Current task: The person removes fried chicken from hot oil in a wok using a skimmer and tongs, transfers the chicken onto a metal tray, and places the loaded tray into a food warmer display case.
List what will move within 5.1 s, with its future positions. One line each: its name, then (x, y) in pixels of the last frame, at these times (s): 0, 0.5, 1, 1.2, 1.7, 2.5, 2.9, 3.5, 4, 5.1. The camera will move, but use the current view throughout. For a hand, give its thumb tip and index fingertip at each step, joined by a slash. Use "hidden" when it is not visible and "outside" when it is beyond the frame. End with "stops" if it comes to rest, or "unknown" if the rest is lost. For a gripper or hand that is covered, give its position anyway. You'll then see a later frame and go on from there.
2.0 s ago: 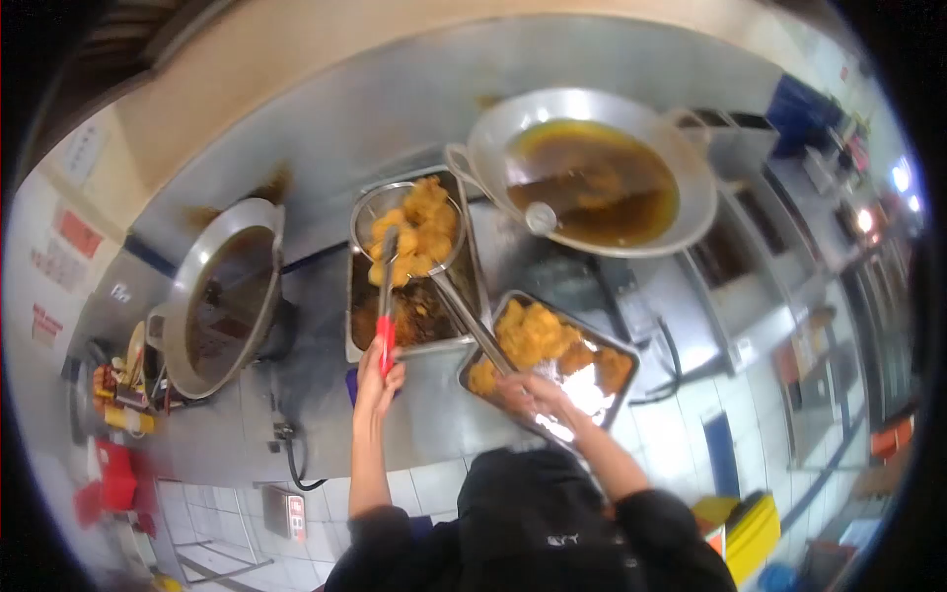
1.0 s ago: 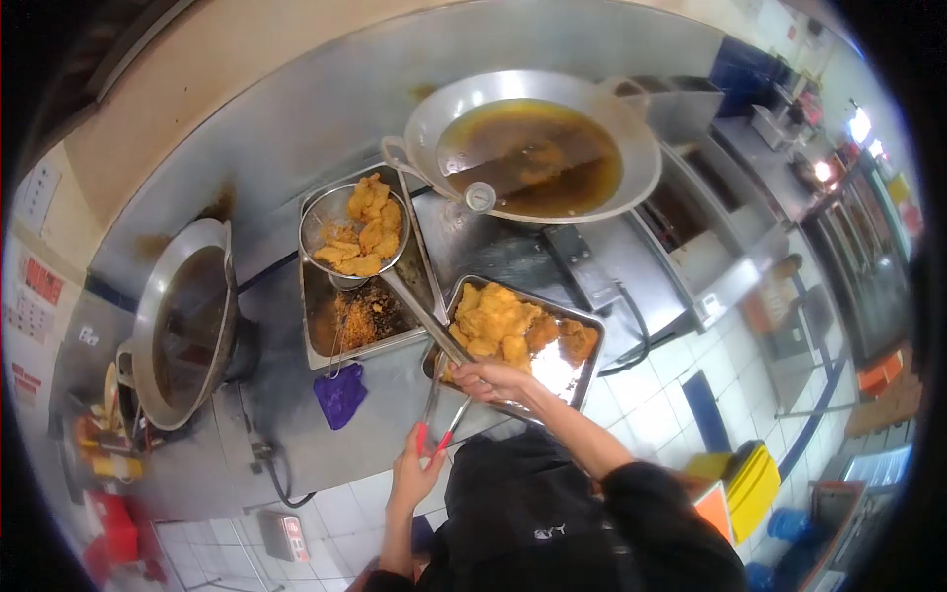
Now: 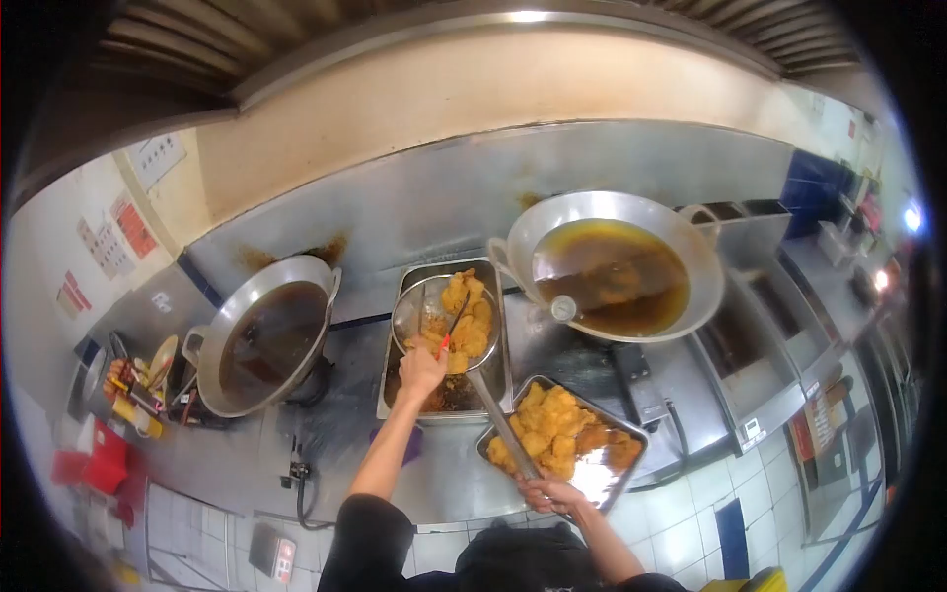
wire mesh skimmer: (454, 342) (459, 344) (456, 345) (454, 345) (459, 344) (450, 341) (464, 338) (479, 335) (465, 332) (471, 338)
red-handled metal tongs: (450, 329) (454, 316) (421, 338) (398, 354) (395, 339) (402, 333) (413, 336) (501, 513) (461, 496) (420, 357)
fried chicken piece: (460, 290) (452, 288) (427, 319) (430, 318) (430, 318) (427, 307) (434, 304) (536, 483) (601, 470) (601, 470)
left hand: (445, 347)/(419, 339) (449, 339)/(421, 328) (415, 354)/(421, 371) (393, 372)/(397, 388) (386, 348)/(388, 363) (389, 343)/(391, 355) (401, 349)/(406, 356) (472, 531)/(485, 531) (431, 515)/(437, 510) (409, 367)/(413, 376)
right hand: (523, 485)/(521, 479) (521, 487)/(520, 482) (523, 487)/(520, 479) (520, 486)/(518, 479) (526, 485)/(524, 478) (530, 476)/(528, 471) (527, 473)/(525, 471) (540, 439)/(541, 439) (525, 453)/(526, 452) (518, 474)/(517, 470)

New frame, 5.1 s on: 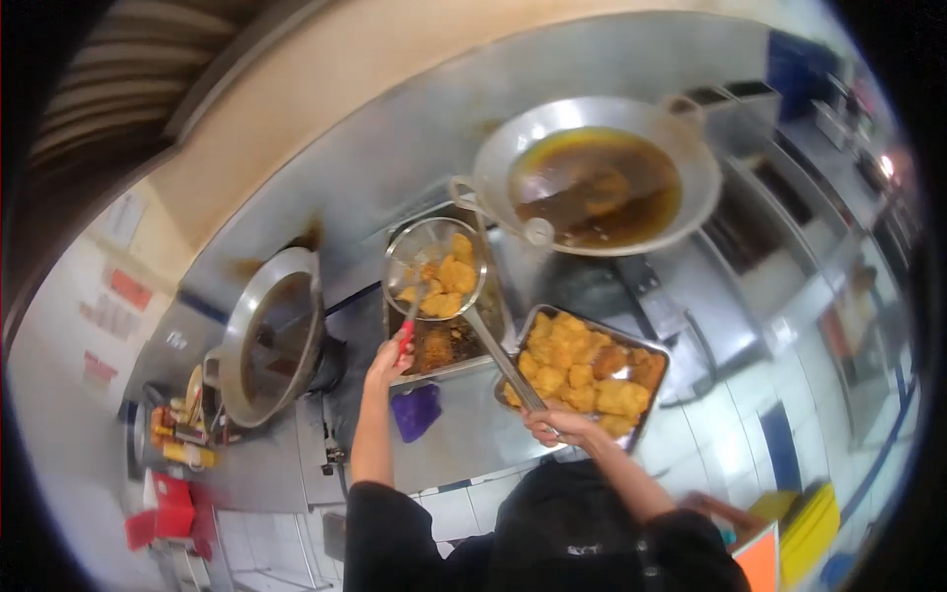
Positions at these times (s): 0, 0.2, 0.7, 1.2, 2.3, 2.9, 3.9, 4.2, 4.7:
red-handled metal tongs: (411, 317) (404, 324) (425, 384) (542, 452) (414, 332) (496, 449) (424, 411) (424, 334) (452, 300)
fried chicken pieces: (422, 300) (417, 294) (438, 320) (590, 414) hidden hidden hidden hidden hidden
fried chicken pieces: hidden hidden hidden (428, 291) (430, 302) (529, 399) (607, 400) stops
left hand: (403, 330)/(410, 337) (397, 345)/(409, 345) (411, 425)/(432, 415) (514, 474)/(529, 479) (406, 343)/(413, 355) (471, 477)/(488, 478) (399, 440)/(420, 447) (407, 352)/(433, 361) (449, 310)/(467, 321)
right hand: (527, 420)/(527, 415) (534, 409)/(534, 407) (543, 371)/(543, 369) (534, 377)/(535, 375) (519, 427)/(521, 422) (543, 378)/(541, 376) (537, 421)/(536, 417) (533, 426)/(531, 420) (531, 431)/(531, 427)

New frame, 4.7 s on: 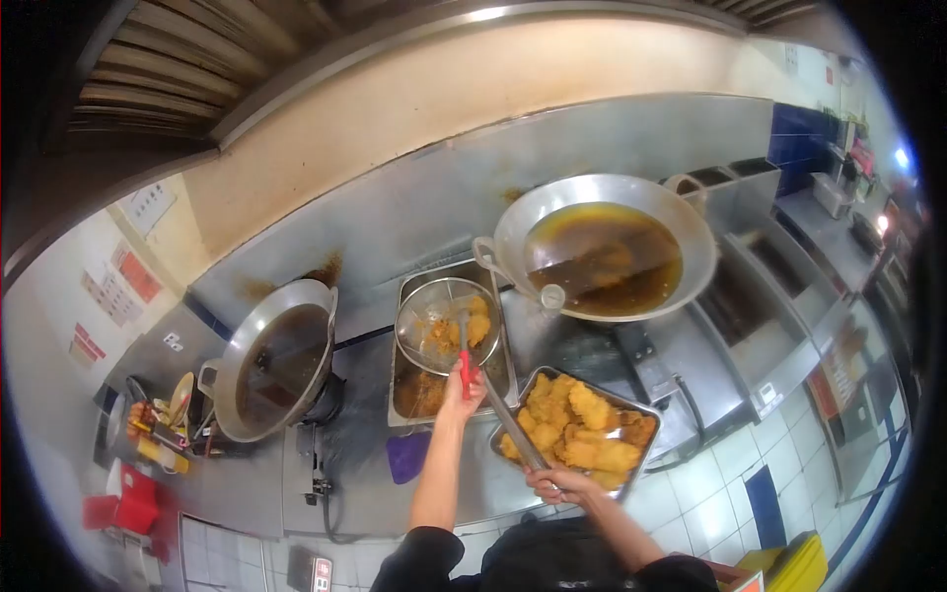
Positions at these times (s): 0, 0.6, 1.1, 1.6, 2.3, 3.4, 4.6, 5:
wire mesh skimmer: (457, 345) (456, 345) (465, 327) (458, 323) (421, 338) (416, 341) (439, 329) (439, 329)
red-handled metal tongs: (465, 351) (463, 355) (455, 454) (523, 491) (405, 399) (457, 373) (449, 324) (449, 324)
fried chicken pieces: (471, 323) (458, 319) (483, 375) (530, 435) (505, 442) (505, 442) hidden hidden
left hand: (461, 360)/(477, 372) (458, 369)/(469, 373) (446, 477)/(465, 474) (500, 510)/(512, 512) (404, 443)/(399, 434) (442, 393)/(440, 399) (382, 389)/(391, 398) (389, 448)/(401, 453)
right hand: (530, 476)/(529, 472) (521, 478)/(519, 475) (558, 409)/(556, 409) (560, 393)/(558, 395) (516, 475)/(517, 472) (478, 474)/(483, 474) (486, 391)/(484, 392) (640, 400)/(642, 397)

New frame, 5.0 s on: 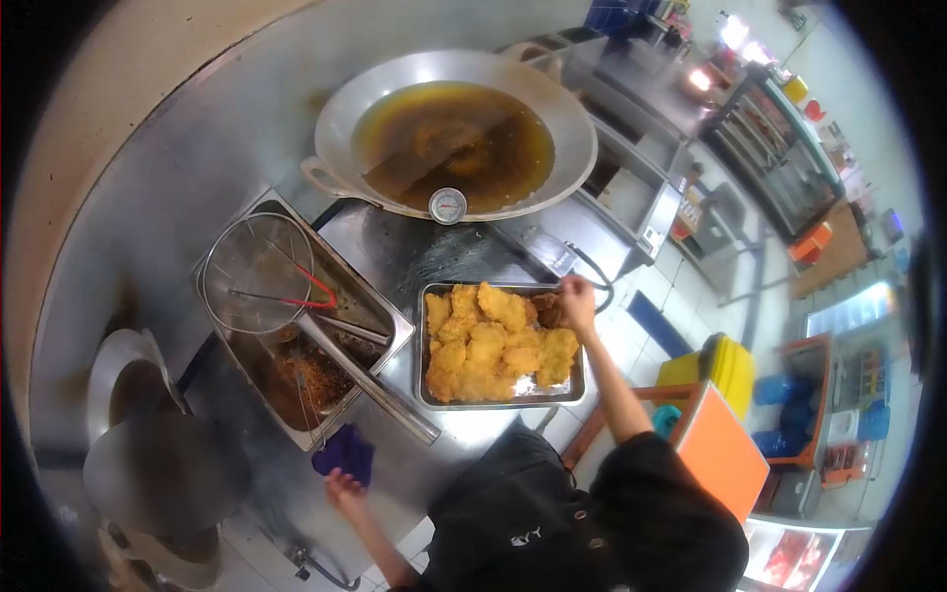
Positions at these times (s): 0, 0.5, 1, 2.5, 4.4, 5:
shallow metal tray: (500, 345) (500, 345) (500, 345) (500, 345) (714, 205) (774, 149)
left hand: (324, 475)/(336, 468) (458, 422)/(464, 423) (616, 327)/(614, 333) (717, 200)/(710, 200) (701, 217)/(690, 224) (764, 134)/(761, 136)
right hand: (561, 283)/(559, 279) (591, 287)/(594, 281) (618, 355)/(613, 359) (705, 242)/(704, 245) (735, 197)/(729, 194) (788, 147)/(785, 149)

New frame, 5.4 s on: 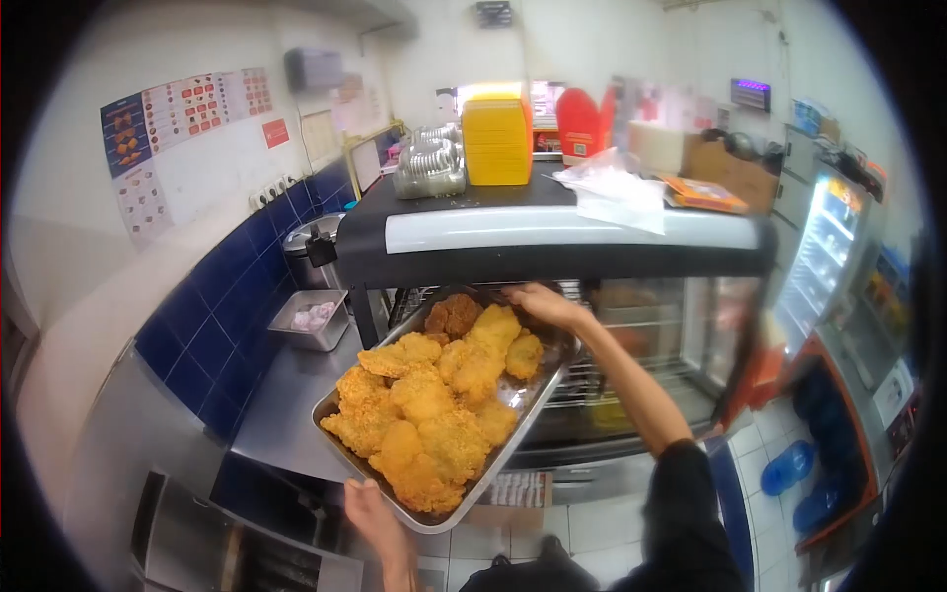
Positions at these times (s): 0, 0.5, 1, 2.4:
shallow metal tray: (444, 403) (481, 315) (492, 309) (472, 309)
left hand: (371, 482)/(377, 490) (477, 354)/(473, 353) (423, 326)/(422, 321) (484, 503)/(485, 494)
right hand: (509, 296)/(504, 298) (551, 294)/(545, 301) (530, 301)/(541, 306) (440, 400)/(438, 366)

